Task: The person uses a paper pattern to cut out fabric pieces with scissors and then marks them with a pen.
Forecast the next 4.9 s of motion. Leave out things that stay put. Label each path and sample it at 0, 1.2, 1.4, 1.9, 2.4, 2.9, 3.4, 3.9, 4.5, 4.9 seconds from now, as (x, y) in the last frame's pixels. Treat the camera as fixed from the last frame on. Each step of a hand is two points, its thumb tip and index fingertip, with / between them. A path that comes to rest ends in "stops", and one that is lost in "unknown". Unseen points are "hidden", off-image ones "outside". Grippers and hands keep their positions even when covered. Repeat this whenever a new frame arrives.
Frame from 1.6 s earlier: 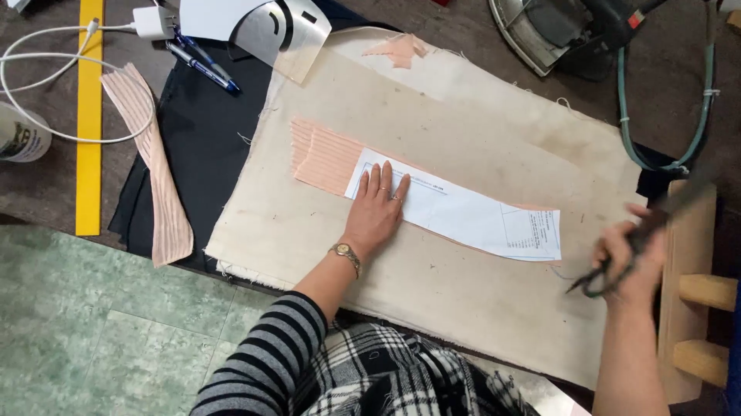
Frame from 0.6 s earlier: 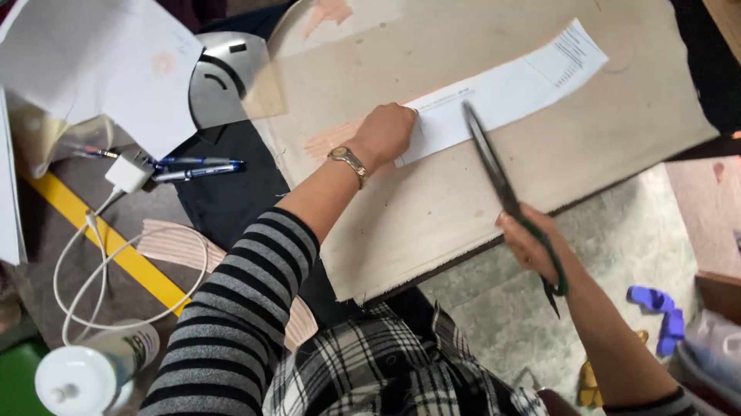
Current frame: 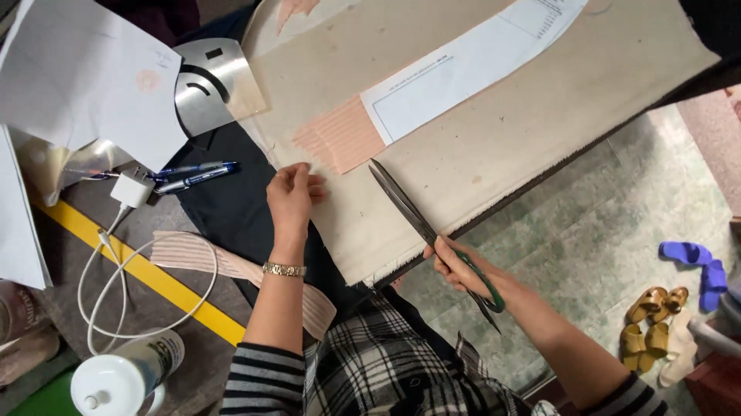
large green-handled scissors: (433, 239) (378, 213) (377, 212) (375, 210) (375, 208) (378, 213) (368, 198) (368, 196) (486, 133) (648, 4)
small pink fabric offcut: (313, 144) (317, 143) (315, 143) (316, 142) (316, 142) (316, 144) (317, 142) (319, 143) (305, 104) outside
left hand: (301, 169)/(306, 166) (336, 163)/(335, 171) (336, 164)/(335, 171) (337, 164)/(335, 171) (336, 164)/(336, 171) (338, 165)/(336, 172) (337, 166)/(337, 172) (338, 166)/(338, 172) (301, 87)/(302, 91) (327, 3)/outside
right hand: (433, 233)/(424, 259) (366, 209)/(364, 219) (369, 209)/(368, 224) (369, 208)/(375, 224) (356, 202)/(366, 219) (365, 208)/(372, 233) (352, 190)/(367, 225) (347, 189)/(363, 223) (468, 137)/(471, 156) (628, 16)/(642, 28)

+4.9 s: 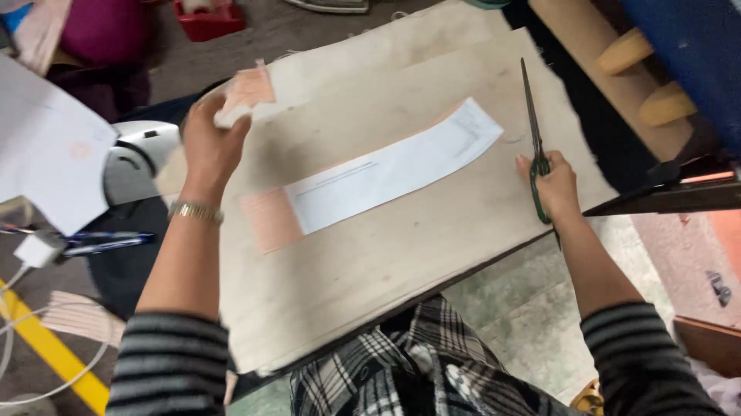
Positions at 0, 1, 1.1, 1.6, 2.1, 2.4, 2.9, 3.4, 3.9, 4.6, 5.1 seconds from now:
large green-handled scissors: (538, 150) (554, 108) stops
curved white paper pattern: (399, 170) (399, 170) (399, 170) (399, 170) (399, 170) (399, 170) (399, 170) (399, 170) (401, 169) (331, 139) (220, 99)
left hand: (245, 118)/(226, 100) (303, 225)/(295, 222) (307, 223)/(298, 218) (664, 344)/(646, 336) outside (492, 160)/(498, 149) unknown
right hand: (519, 159)/(533, 169) (539, 125)/(535, 125) (529, 129)/(524, 128) (532, 123)/(522, 135) (531, 123)/(522, 136) (529, 122)/(520, 135) (529, 121)/(519, 133) stops

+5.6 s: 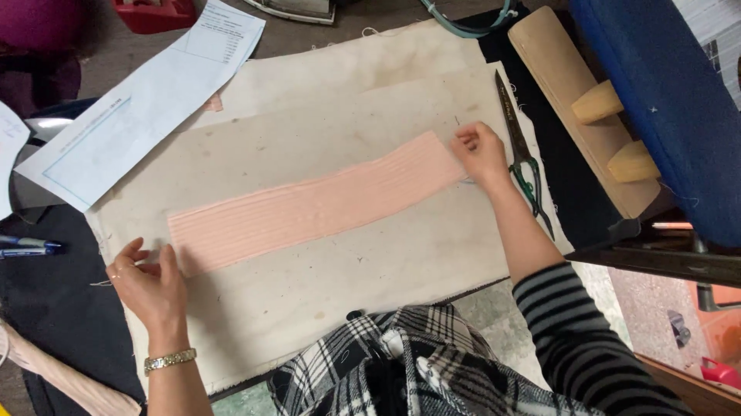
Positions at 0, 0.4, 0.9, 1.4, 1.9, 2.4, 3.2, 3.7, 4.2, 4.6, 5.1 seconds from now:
left hand: (162, 249)/(142, 245) (175, 257)/(149, 252) (170, 259)/(149, 254) (160, 262)/(144, 255) (166, 260)/(146, 253) (170, 258)/(151, 252) (156, 265)/(141, 256) (59, 276)/(49, 262) outside outside (4, 310)/(22, 339)
right hand: (455, 142)/(458, 138) (446, 136)/(450, 130) (445, 135)/(449, 130) (443, 136)/(447, 132) (443, 134)/(448, 128) (445, 136)/(449, 130) (452, 122)/(457, 122) (290, 168)/(289, 164) (230, 210)/(230, 211) (219, 219)/(219, 220) (107, 287)/(73, 274)

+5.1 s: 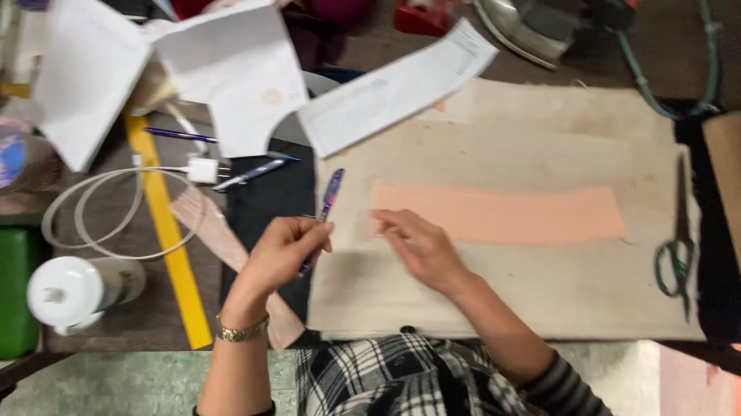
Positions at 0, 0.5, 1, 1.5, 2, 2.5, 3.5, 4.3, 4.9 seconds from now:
purple-blue pen: (322, 220) (618, 263) (684, 251) (686, 225) outside (680, 181) (663, 191) stops
purple pen cap: (335, 185) (572, 261) (651, 272) (656, 250) (586, 242) (620, 224) hidden hidden hidden
left hand: (327, 223)/(326, 249) (594, 266)/(564, 245) (660, 276)/(631, 293) (664, 254)/(639, 276) (600, 252)/(593, 263) (615, 212)/(624, 198) stops
right hand: (393, 232)/(379, 214) (601, 260)/(585, 260) (683, 227)/(655, 259) (677, 200)/(664, 235) outside (671, 173)/(660, 173) (639, 187)/(639, 187) stops

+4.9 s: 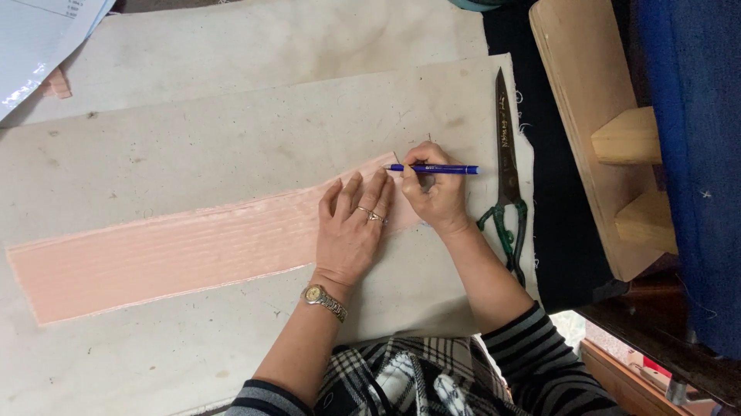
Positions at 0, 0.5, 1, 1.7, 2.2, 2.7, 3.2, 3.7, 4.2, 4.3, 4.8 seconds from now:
purple-blue pen: (432, 169) (433, 165) (435, 167) (430, 167) (436, 167) (437, 168) (435, 168) (452, 164) (428, 248) (424, 246) (429, 233)
left hand: (382, 207)/(390, 179) (382, 208)/(390, 179) (383, 206)/(390, 179) (384, 205)/(389, 179) (387, 205)/(390, 179) (387, 205)/(389, 178) (388, 207)/(389, 179) (384, 214)/(393, 187) (232, 319)/(225, 276) (200, 319)/(195, 283) (142, 302)/(154, 284)
right hand: (407, 166)/(408, 166) (407, 162)/(408, 162) (407, 162)/(408, 162) (404, 162)/(405, 163) (409, 165)/(410, 167) (409, 165)/(410, 166) (409, 165)/(409, 166) (427, 156)/(416, 150) (420, 238)/(409, 241) (418, 232)/(406, 239) (416, 218)/(409, 231)

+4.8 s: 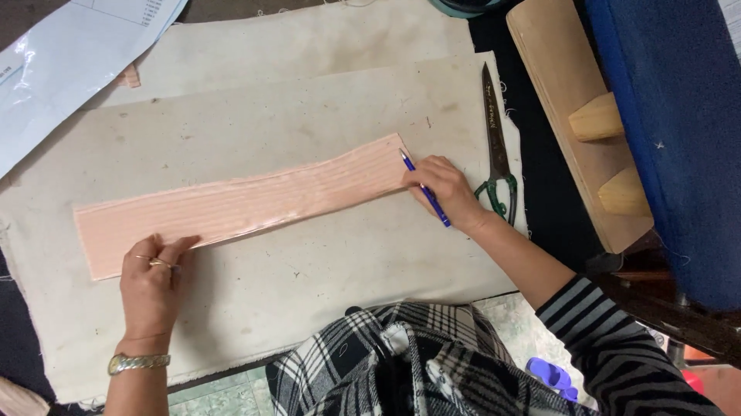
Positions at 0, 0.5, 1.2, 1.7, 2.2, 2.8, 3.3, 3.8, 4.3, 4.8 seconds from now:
wide pink pleated fabric strip: (252, 205) (254, 250) (250, 226) stops
purple-blue pen: (425, 188) (418, 137) (430, 185) stops
purple pen cap: hidden (120, 284) (275, 214) (357, 177) stops
left hand: (182, 251)/(193, 234) (158, 272)/(160, 301) (372, 190)/(374, 178) stops
right hand: (415, 179)/(407, 185) (390, 147)/(394, 136) (405, 182)/(404, 178) (401, 185)/(399, 185) stops

